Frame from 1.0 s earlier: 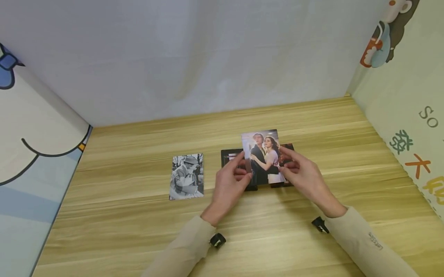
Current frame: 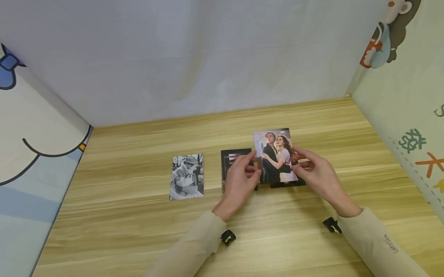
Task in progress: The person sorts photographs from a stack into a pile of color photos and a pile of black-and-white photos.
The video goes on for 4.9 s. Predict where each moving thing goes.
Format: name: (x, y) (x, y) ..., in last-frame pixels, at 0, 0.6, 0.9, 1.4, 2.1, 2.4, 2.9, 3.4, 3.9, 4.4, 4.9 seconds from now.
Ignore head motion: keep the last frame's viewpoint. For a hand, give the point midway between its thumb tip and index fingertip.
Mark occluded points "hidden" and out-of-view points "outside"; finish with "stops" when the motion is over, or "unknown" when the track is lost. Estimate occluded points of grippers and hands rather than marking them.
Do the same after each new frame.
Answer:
color photo of an embracing couple: (275, 156) (280, 158) (283, 159) (285, 160) (285, 162) stops
left hand: (253, 159) (259, 161) (260, 162) (263, 163) (264, 166) (264, 166) (263, 165) (264, 166) (265, 169) (264, 167) (263, 172)

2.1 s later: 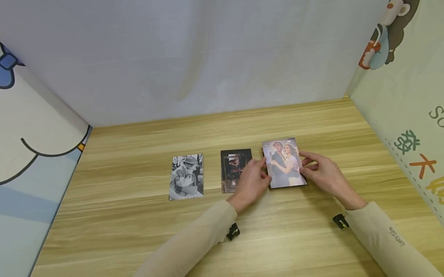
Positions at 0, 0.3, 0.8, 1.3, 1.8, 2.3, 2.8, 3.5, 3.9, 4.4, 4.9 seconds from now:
left hand: (262, 166) (263, 166) (262, 166) (262, 166) (264, 169) (263, 167) (262, 172) (264, 170) (264, 162) (261, 158) (253, 159)
right hand: (292, 160) (292, 160) (291, 160) (290, 161) (290, 161) (290, 161) (289, 162) (290, 159) (292, 154) (291, 151) (284, 152)

